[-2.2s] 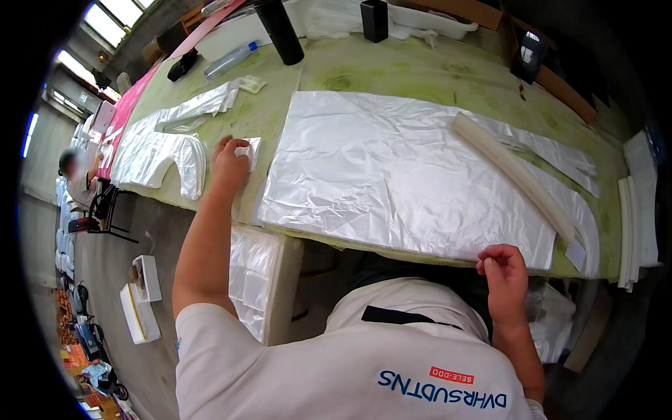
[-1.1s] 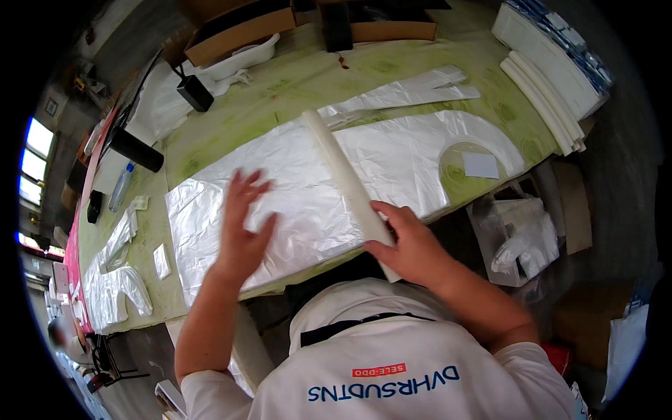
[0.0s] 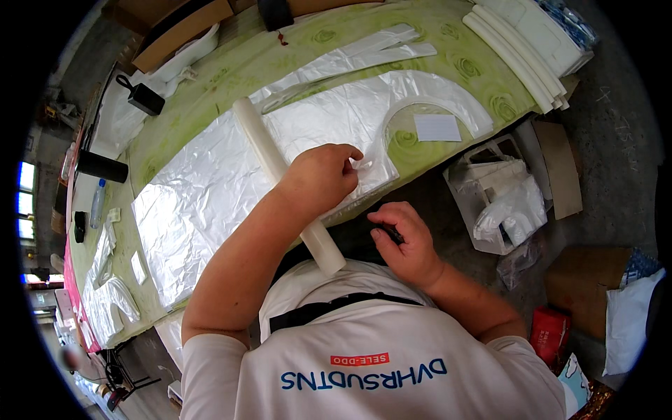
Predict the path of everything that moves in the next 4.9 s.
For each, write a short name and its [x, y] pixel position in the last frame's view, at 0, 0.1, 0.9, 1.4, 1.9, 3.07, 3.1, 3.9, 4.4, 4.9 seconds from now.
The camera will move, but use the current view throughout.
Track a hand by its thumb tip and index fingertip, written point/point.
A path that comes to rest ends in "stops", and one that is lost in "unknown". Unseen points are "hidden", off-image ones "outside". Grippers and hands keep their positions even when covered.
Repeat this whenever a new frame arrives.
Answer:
cream foam tube: [281, 178] [281, 178] [281, 178] [281, 178] [281, 178] [281, 178] [281, 178] [237, 203] [230, 206] [227, 217]
white plastic apron: [262, 184] [262, 185] [261, 187] [258, 182] [258, 180] [254, 188] [254, 189] [277, 183] [276, 182] [269, 187]
left hand: [352, 174]/[353, 164] [351, 174]/[351, 166] [358, 168]/[353, 162] [342, 158]/[336, 155] [340, 155]/[334, 153] [179, 204]/[172, 198] [183, 210]/[174, 202] [220, 171]/[213, 163] [260, 209]/[248, 184] [262, 197]/[256, 177]
right hand: [376, 235]/[374, 218] [378, 234]/[377, 218] [381, 207]/[378, 186] [377, 197]/[373, 173] [382, 190]/[379, 170] [386, 105]/[392, 79] [386, 105]/[392, 79] [314, 249]/[299, 236] [300, 260]/[285, 246] [298, 208]/[285, 194]

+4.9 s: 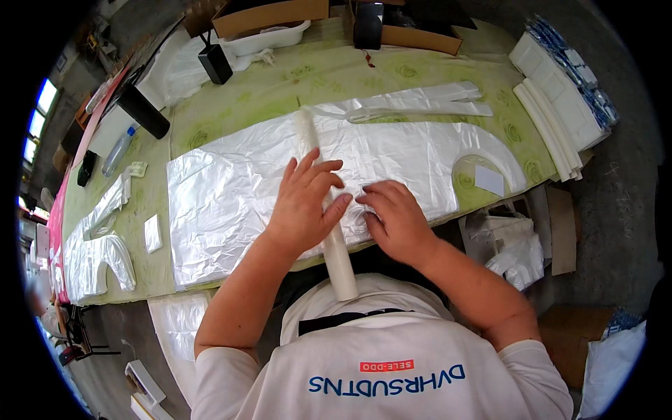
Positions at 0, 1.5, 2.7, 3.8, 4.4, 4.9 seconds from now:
cream foam tube: [327, 205] [304, 209] [239, 225] [172, 243] [317, 237] [318, 240]
white plastic apron: [299, 194] [283, 196] [232, 201] [165, 222] [317, 207] [317, 209]
left hand: [341, 198]/[340, 177] [315, 235]/[313, 202] [260, 242]/[249, 206] [177, 273]/[166, 253] [304, 264]/[308, 237] [321, 298]/[307, 267]
right hand: [371, 217]/[365, 201] [292, 178]/[287, 149] [327, 293]/[320, 287] [343, 287]/[335, 282] [336, 255]/[324, 258] [331, 268]/[327, 272]

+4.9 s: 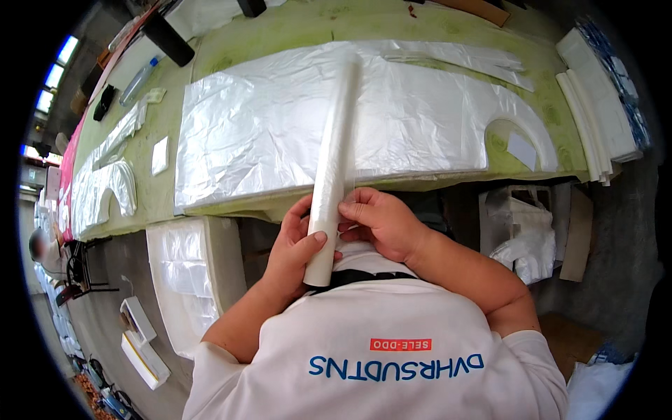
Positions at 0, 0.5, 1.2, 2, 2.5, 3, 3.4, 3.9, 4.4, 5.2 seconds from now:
cream foam tube: [332, 168] [365, 152] [389, 169] [383, 167] [375, 154] [428, 228] [456, 248] [405, 137] [433, 76] [433, 76]
white plastic apron: [336, 136] [354, 122] [373, 138] [366, 136] [361, 126] [359, 132] [365, 133] [372, 152] [369, 143] [373, 161]
left hand: [325, 233]/[316, 200] [357, 217]/[342, 185] [334, 67]/[326, 73] [333, 53]/[330, 77] [321, 61]/[322, 68] [322, 65]/[317, 69] [322, 55]/[306, 48] [356, 199]/[388, 167] [350, 198]/[396, 178] [352, 186]/[357, 161]
right hand: [341, 203]/[336, 208] [383, 176]/[377, 174] [421, 215]/[417, 203] [414, 210]/[413, 194] [410, 209]/[408, 194] [474, 313]/[471, 291] [494, 319]/[492, 290] [479, 173]/[477, 144] [444, 154]/[437, 119] [391, 180]/[384, 170]

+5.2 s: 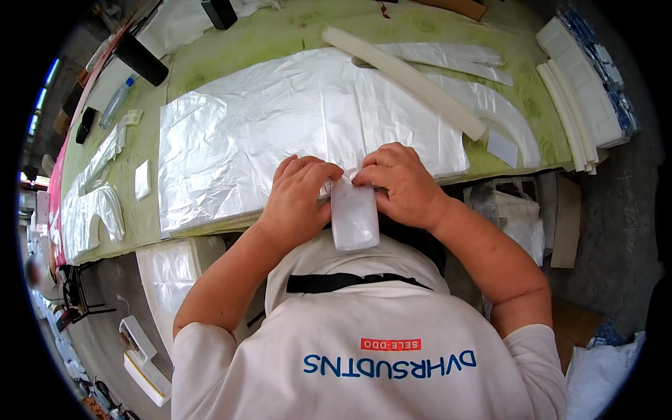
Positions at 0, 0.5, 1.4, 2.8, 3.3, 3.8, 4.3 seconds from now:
white plastic apron: [350, 173] [348, 131] [385, 140] [385, 156] [388, 156] [385, 152] [379, 160]
left hand: [330, 199]/[334, 175] [336, 170]/[328, 117] [367, 200]/[392, 145] [363, 180]/[367, 154] [358, 164]/[359, 138] [387, 184]/[392, 138] [345, 213]/[355, 210]
right hand: [369, 192]/[362, 182] [357, 151]/[364, 154] [390, 170]/[400, 154] [403, 185]/[404, 176] [406, 171]/[409, 171] [404, 162]/[406, 144] [399, 171]/[393, 144]

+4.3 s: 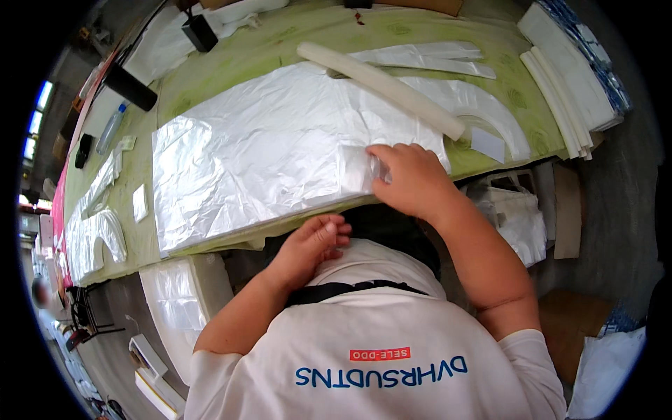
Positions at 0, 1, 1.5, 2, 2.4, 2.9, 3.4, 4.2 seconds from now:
cream foam tube: [384, 87] [384, 87] [384, 87] [379, 81] [355, 136] [347, 160] stops
white plastic apron: [359, 169] [222, 218] [140, 200] stops
white plastic apron: [304, 145] [304, 145] [304, 145] [304, 145] [304, 145] [304, 145] [299, 151] [318, 132]
left hand: [330, 224]/[341, 220] [215, 233]/[211, 219] [135, 205]/[132, 194] [136, 200]/[129, 185] [268, 165]/[272, 122] [393, 177]/[395, 146] [404, 153]/[397, 146] [394, 69]/[388, 68]
right hand: [380, 178]/[373, 152] [325, 216]/[319, 192] [337, 220]/[330, 207] [430, 131]/[424, 99] [372, 207]/[379, 166] [381, 235]/[386, 198] [380, 228]/[386, 194] [431, 112]/[426, 85]

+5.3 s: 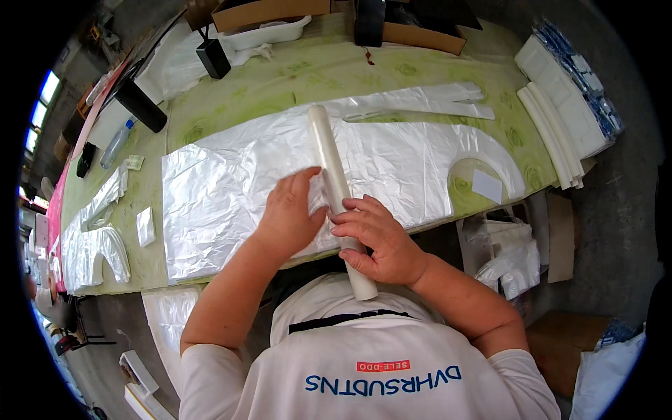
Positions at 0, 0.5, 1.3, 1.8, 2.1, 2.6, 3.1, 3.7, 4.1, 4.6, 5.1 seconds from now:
cream foam tube: [341, 199] [314, 207] [303, 208] [260, 224] [224, 229] [171, 243] [205, 231] [304, 239] [304, 237] [332, 224] [348, 219]
white plastic apron: [299, 189] [293, 190] [283, 181] [263, 186] [225, 189] [169, 207] [201, 185] [294, 193] [296, 189] [318, 185] [326, 192]
left hand: [319, 205]/[317, 170] [332, 212]/[329, 183] [249, 220]/[255, 209] [253, 209]/[256, 206] [235, 251]/[232, 215] [195, 255]/[165, 227] [205, 250]/[188, 213] [313, 259]/[289, 221] [331, 277]/[287, 234] [352, 284]/[326, 231] [338, 244]/[319, 195]
right hand: [349, 253]/[340, 231] [357, 176]/[357, 146] [280, 245]/[275, 218] [322, 278]/[313, 270] [320, 304]/[309, 298] [334, 293]/[325, 288] [332, 285]/[322, 271] [329, 246]/[319, 251] [316, 253]/[310, 259] [354, 239]/[346, 242] [379, 255]/[380, 245]

